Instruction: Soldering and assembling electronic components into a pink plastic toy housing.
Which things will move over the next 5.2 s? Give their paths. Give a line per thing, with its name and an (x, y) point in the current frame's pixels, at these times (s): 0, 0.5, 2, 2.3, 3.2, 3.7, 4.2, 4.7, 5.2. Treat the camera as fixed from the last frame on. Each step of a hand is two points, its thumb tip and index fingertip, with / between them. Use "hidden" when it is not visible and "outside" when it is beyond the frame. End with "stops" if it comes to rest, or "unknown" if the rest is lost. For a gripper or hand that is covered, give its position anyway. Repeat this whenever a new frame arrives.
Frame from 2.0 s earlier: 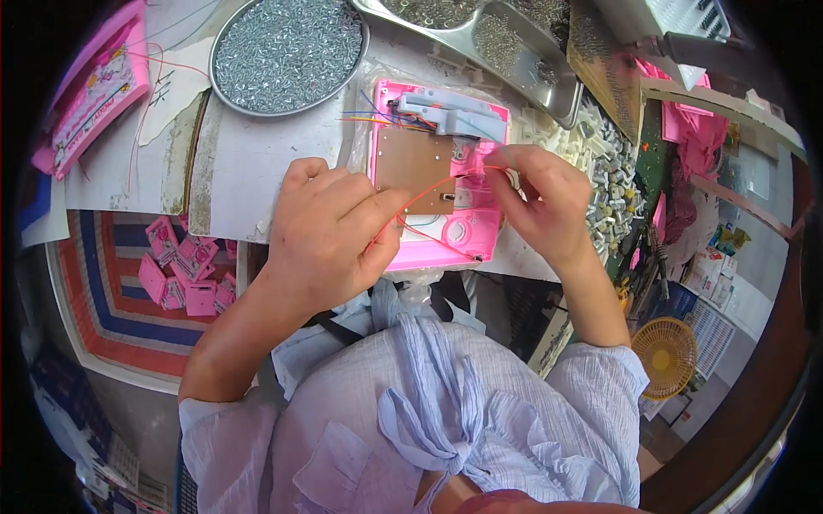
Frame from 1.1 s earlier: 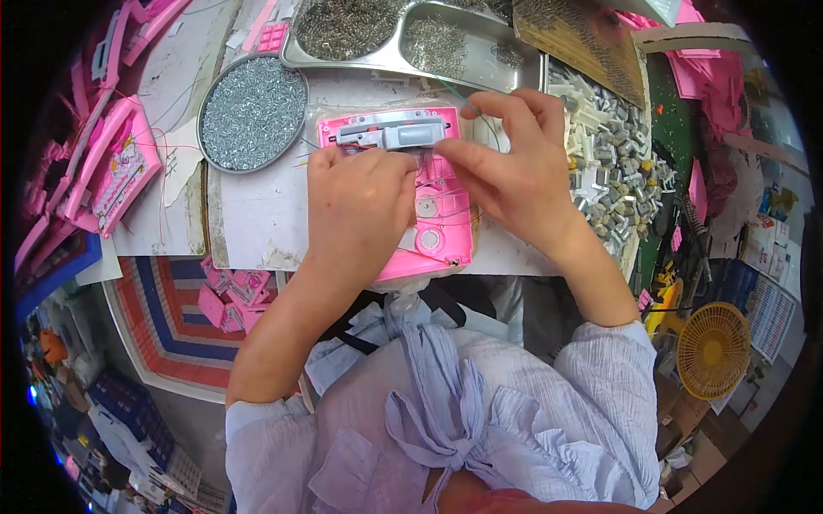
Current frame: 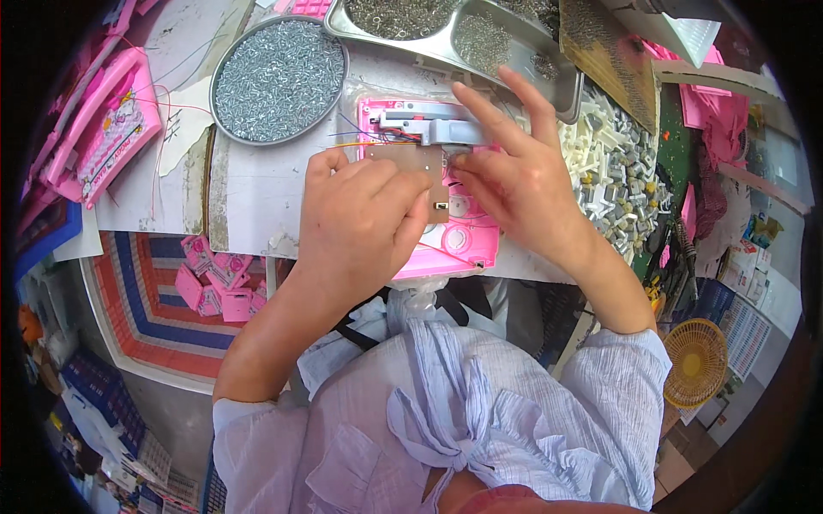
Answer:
thin red wire: (460, 226) hidden hidden hidden hidden (470, 223) (440, 237) (418, 238) (398, 239)
left hand: (412, 194)/(422, 187) (442, 209)/(448, 177) (440, 214)/(442, 195) (442, 214)/(441, 195) (440, 212)/(440, 195) (430, 216)/(435, 197) (458, 304)/(478, 281) (367, 302)/(359, 302) (368, 278)/(364, 267)
right hand: (472, 178)/(467, 159) (481, 179)/(479, 157) (457, 157)/(457, 149) (459, 163)/(458, 153) (472, 182)/(458, 157) (549, 197)/(537, 164) (511, 326)/(495, 287) (386, 284)/(394, 258) (444, 258)/(449, 229)

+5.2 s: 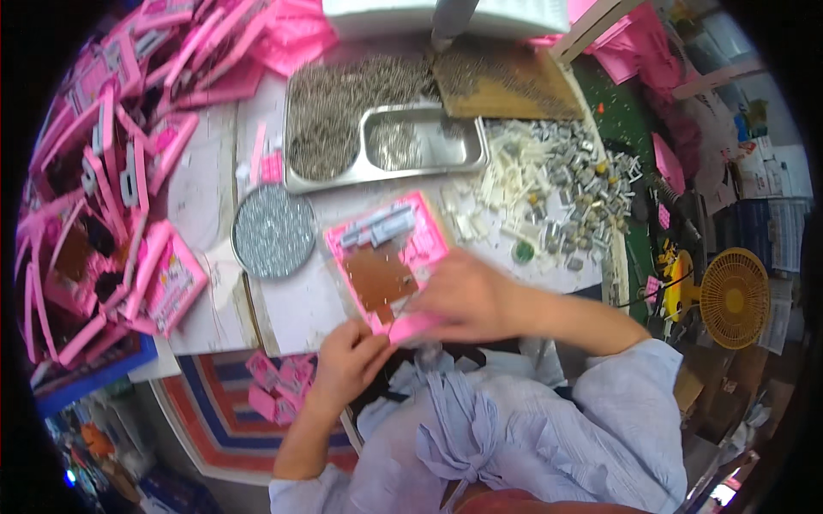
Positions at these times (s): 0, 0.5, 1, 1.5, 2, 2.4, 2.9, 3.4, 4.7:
thin red wire: (400, 314) (402, 316) (398, 317) (395, 316) (390, 319) (388, 328) stops
white plastic bracket: hidden hidden hidden hidden hidden (529, 215) (527, 204) (442, 225) (555, 196)
left hand: (389, 349)/(381, 342) (387, 355)/(380, 347) (388, 350)/(378, 342) (387, 345)/(380, 337) (384, 357)/(379, 338) (435, 132)/(425, 127) (420, 155)/(413, 144) (416, 260)/(411, 246) (396, 156)/(396, 138)
right hand: (433, 317)/(427, 294) outside (543, 38)/(541, 21) (444, 300)/(434, 290) (485, 233)/(473, 213) (533, 224)/(532, 209) (510, 223)/(515, 198) (437, 249)/(452, 215) (539, 210)/(558, 192)

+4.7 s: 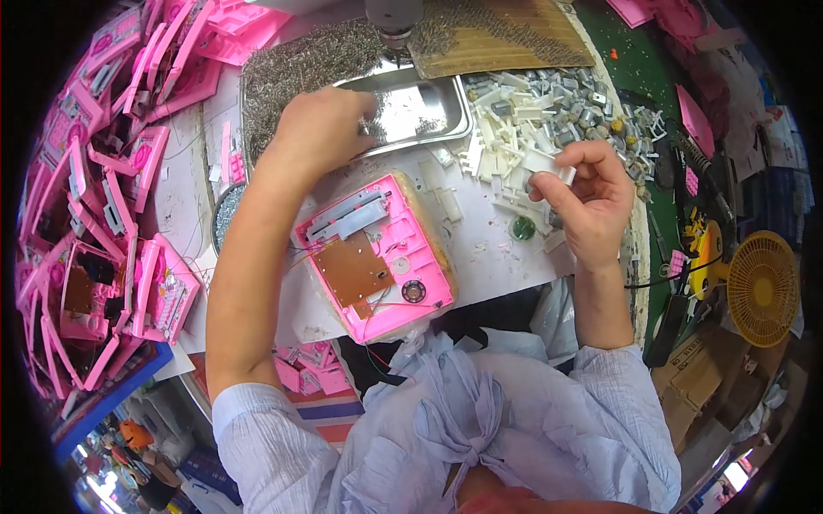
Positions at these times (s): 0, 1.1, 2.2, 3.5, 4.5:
white plastic bracket: (548, 166) (432, 297) (435, 254) hidden (411, 262)
left hand: (364, 132)/(362, 112) (400, 300)/(419, 295) (372, 258)/(368, 255) (446, 252)/(443, 228) (417, 55)/(416, 46)
right hand: (528, 184)/(551, 160) (450, 310)/(437, 289) (451, 262)/(441, 238) (538, 187)/(550, 176) (551, 267)/(554, 251)

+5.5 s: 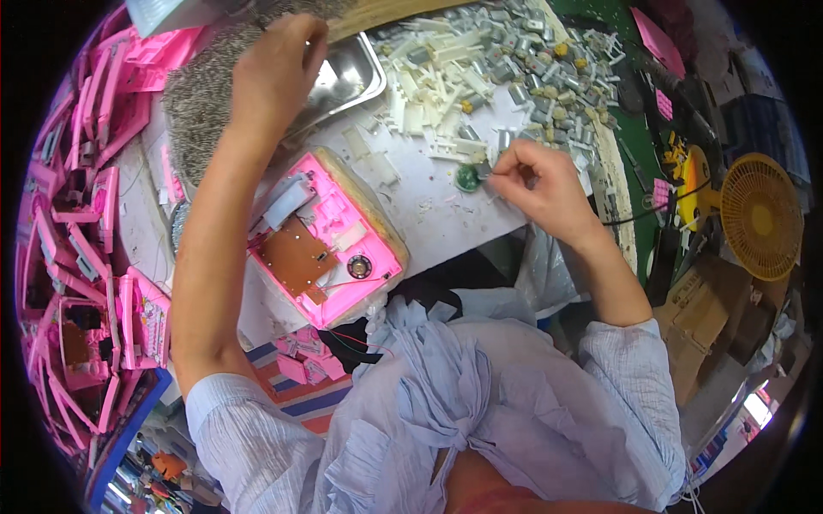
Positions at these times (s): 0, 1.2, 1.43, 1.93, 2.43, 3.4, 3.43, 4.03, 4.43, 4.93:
small silver motor: (485, 173) (493, 188) (496, 193) (483, 192) (496, 179) (379, 246) (379, 246) (389, 264) (380, 283) (371, 277)
left hand: (321, 40)/(315, 30) (338, 18)/(332, 10) (332, 16)/(326, 11) (317, 18)/(310, 13) (327, 13)/(320, 6) (378, 277)/(353, 255) (379, 278)/(352, 256) (380, 281)/(362, 270) (366, 293)/(352, 290) (368, 294)/(356, 284)
right hand: (494, 183)/(502, 177) (508, 205)/(489, 175) (511, 211)/(491, 180) (499, 209)/(477, 180) (508, 197)/(492, 163) (395, 265)/(362, 227) (394, 267)/(361, 229) (393, 271)/(366, 227) (389, 294)/(360, 279) (391, 282)/(364, 283)

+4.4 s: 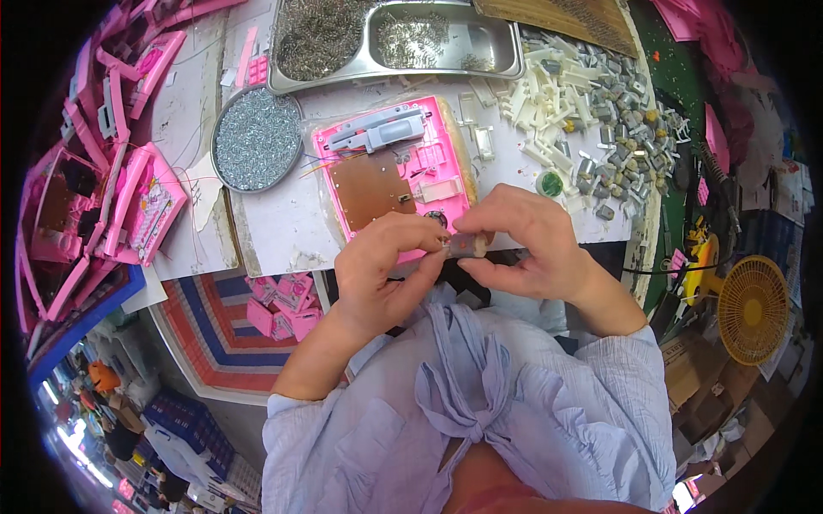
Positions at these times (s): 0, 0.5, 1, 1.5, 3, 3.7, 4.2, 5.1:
small silver motor: (465, 244) (454, 236) (469, 234) (490, 148) hidden hidden hidden hidden
left hand: (438, 251)/(434, 242) (434, 254)/(433, 238) (438, 241)/(432, 225) (427, 178)/(428, 166) (316, 207)/(314, 203) (333, 177)/(320, 166) (341, 169)/(333, 168) (372, 166)/(377, 137)
right hand: (467, 259)/(459, 231) (471, 248)/(463, 236) (470, 247)/(468, 220) (493, 171)/(488, 132) (387, 174)/(370, 159) (413, 169)/(401, 156) (378, 178)/(371, 168) (413, 163)/(406, 152)

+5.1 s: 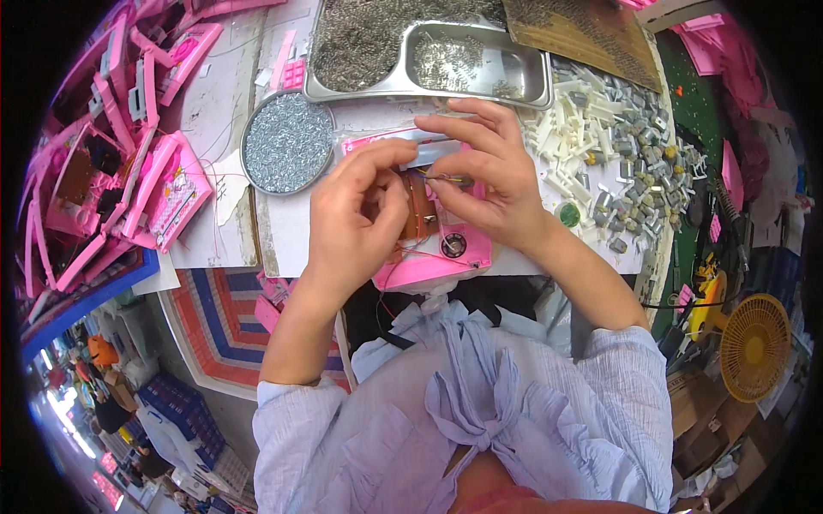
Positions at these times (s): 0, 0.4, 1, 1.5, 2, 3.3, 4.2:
black soldering iron: hidden hidden (733, 240) (732, 286) (553, 248) (568, 249) (558, 243)
left hand: (400, 183)/(408, 155) (430, 193)/(433, 191) (445, 194)/(442, 188) (450, 193)/(444, 187) (452, 192)/(447, 188) (454, 195)/(448, 189) (451, 185)/(448, 178)
right hand: (440, 184)/(435, 173) (451, 202)/(450, 190) (738, 254)/(729, 240) (733, 313)/(734, 292) (546, 270)/(563, 243) (558, 267)/(579, 247) (550, 261)/(568, 241)

